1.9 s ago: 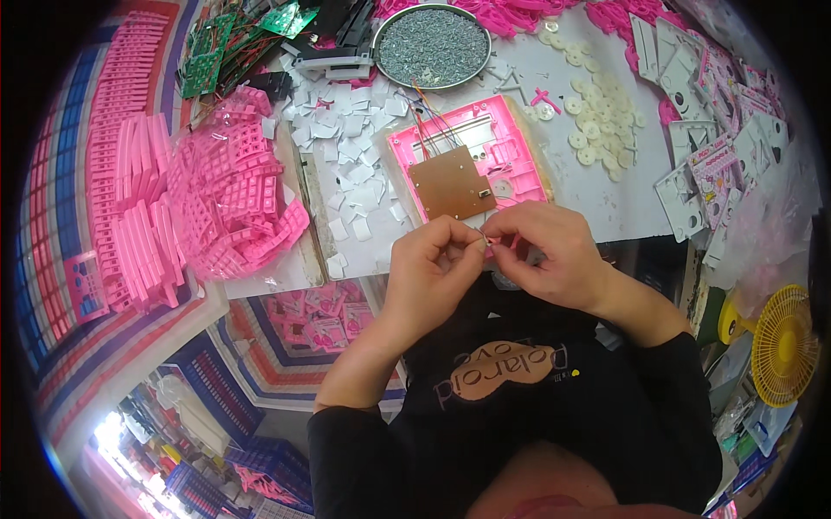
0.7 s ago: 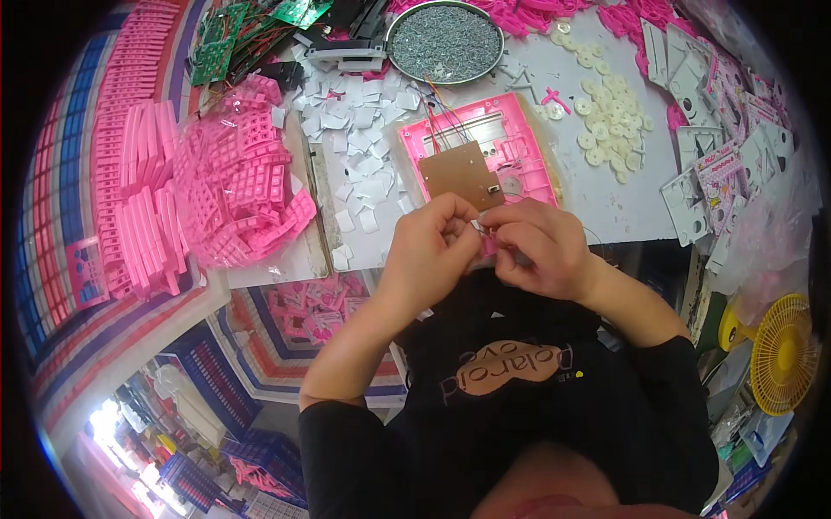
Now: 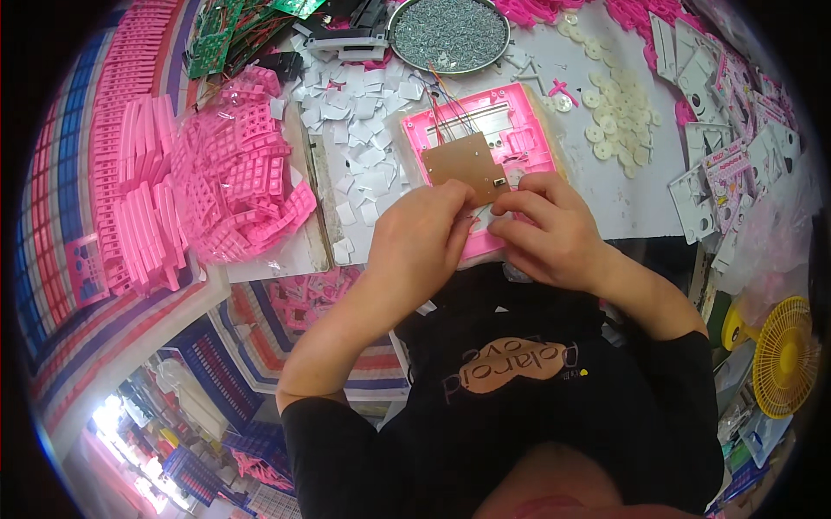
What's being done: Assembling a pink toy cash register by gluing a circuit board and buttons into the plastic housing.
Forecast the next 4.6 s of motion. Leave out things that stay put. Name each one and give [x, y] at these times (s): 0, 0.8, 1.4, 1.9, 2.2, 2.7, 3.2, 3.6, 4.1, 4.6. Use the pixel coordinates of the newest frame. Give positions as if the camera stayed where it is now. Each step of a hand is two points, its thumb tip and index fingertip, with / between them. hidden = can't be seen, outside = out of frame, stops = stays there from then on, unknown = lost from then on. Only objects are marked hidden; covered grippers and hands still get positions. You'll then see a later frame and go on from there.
thin wire with metal contact: [478, 217] [454, 222] [438, 225] [447, 217] [441, 216] [512, 208] [532, 235] [528, 234] [529, 231] [539, 234]
left hand: [467, 220]/[467, 201] [471, 227]/[479, 213] [414, 248]/[402, 250] [413, 186]/[404, 159] [436, 218]/[398, 148] [495, 221]/[474, 131] [511, 250]/[520, 238] [511, 248]/[518, 237] [508, 247]/[516, 239] [498, 261]/[543, 235]
right hand: [511, 247]/[501, 228] [504, 253]/[488, 232] [488, 245]/[473, 222] [503, 261]/[470, 231] [490, 244]/[475, 219] [541, 213]/[527, 193] [561, 252]/[560, 243] [555, 258]/[552, 248] [556, 243]/[552, 234] [556, 239]/[558, 228]

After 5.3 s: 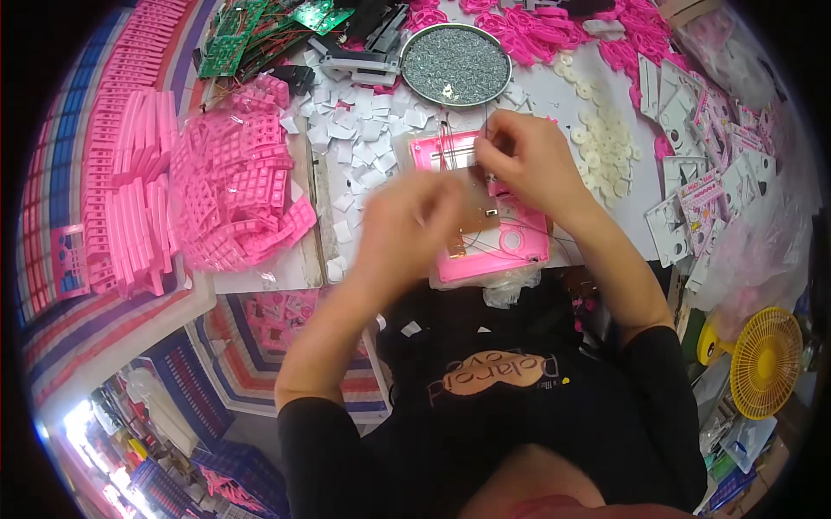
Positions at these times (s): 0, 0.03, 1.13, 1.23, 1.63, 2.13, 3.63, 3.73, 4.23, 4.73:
red and black wires with small component: [448, 140] [448, 140] [479, 162] [483, 171] [487, 172] [491, 172] [451, 130] [465, 140] [479, 172] [456, 165]
left hand: [465, 227]/[477, 203] [440, 185]/[443, 165] [467, 165]/[471, 157] [469, 167]/[471, 163] [485, 182]/[485, 174] [482, 175]/[472, 166] [447, 135]/[435, 128] [457, 146]/[445, 138] [469, 184]/[465, 176] [444, 174]/[445, 167]
right hand: [471, 148]/[483, 143] [476, 149]/[484, 146] [503, 199]/[507, 186] [505, 206]/[513, 197] [514, 201]/[525, 196] [504, 189]/[507, 174] [523, 179]/[509, 159] [525, 172]/[510, 154] [490, 180]/[488, 163] [513, 205]/[498, 183]

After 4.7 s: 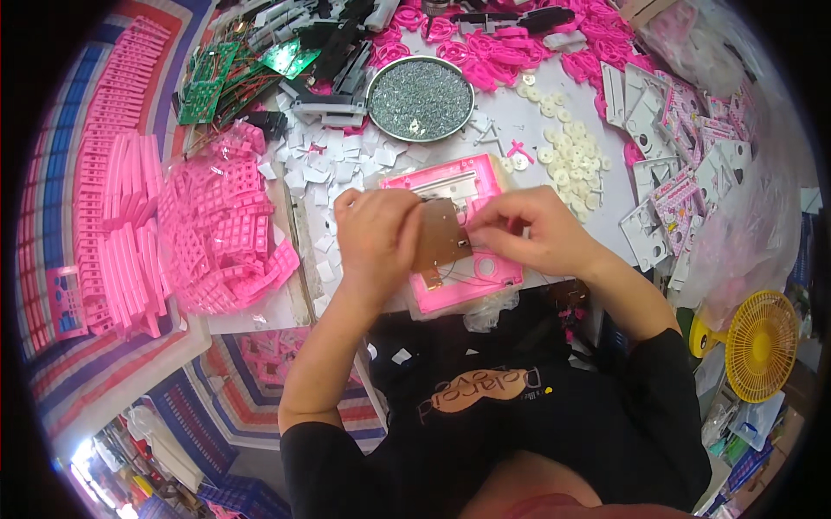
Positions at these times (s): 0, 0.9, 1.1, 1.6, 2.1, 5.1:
black and gray plastic display part: [491, 23] [476, 138] [460, 246] [446, 238] [439, 229] [447, 224]
gray electric screwdriver: [610, 9] [610, 9] [610, 9] [610, 9] hidden [650, 191]
left hand: [416, 210]/[416, 203] [413, 212]/[410, 207] [410, 213]/[408, 208] [410, 216]/[409, 210] [413, 231]/[423, 218] [450, 240]/[450, 233]
right hand: [483, 234]/[467, 214] [466, 84]/[475, 84] [468, 198]/[465, 162] [476, 248]/[445, 207] [463, 240]/[441, 215] [526, 263]/[508, 135]

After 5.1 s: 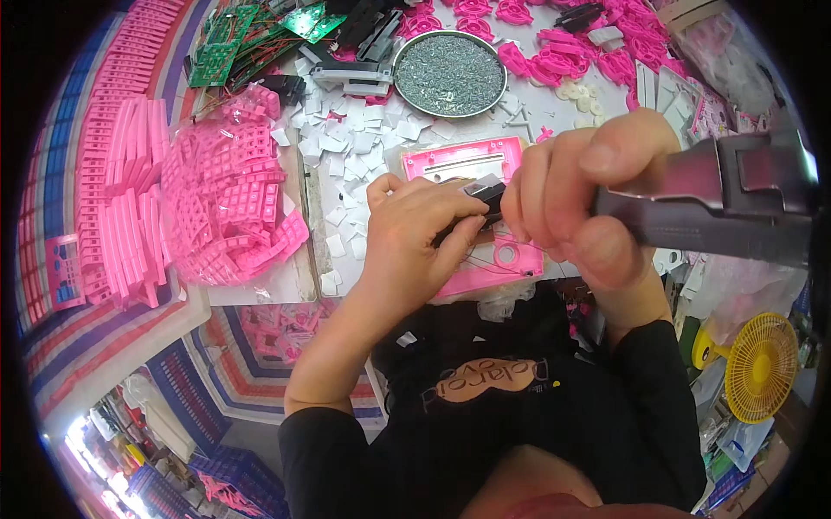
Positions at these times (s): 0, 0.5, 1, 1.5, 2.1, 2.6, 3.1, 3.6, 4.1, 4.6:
black and gray plastic display part: [475, 205] [463, 219] [455, 222] [456, 227] [469, 186] [463, 162] [455, 161] [459, 155] [459, 155] [473, 152]
gray electric screwdriver: [701, 201] [677, 193] [632, 200] [604, 283] hidden hidden [670, 35] [530, 14] [707, 166] [640, 74]
left hand: [475, 222]/[476, 215] [465, 241]/[440, 202] [466, 244]/[443, 207] [468, 248]/[450, 212] [451, 232]/[415, 184] [463, 227]/[444, 170] [449, 91]/[436, 81] [466, 71]/[461, 76] [486, 196]/[485, 189] [473, 179]/[473, 157]
right hand: [581, 259]/[578, 117] [529, 226]/[536, 145] [460, 232]/[474, 171] [444, 267]/[456, 226] [504, 200]/[487, 164] [496, 178]/[490, 155] [493, 173]/[485, 150] [521, 27]/outside [598, 165]/[591, 79] [511, 93]/[516, 67]

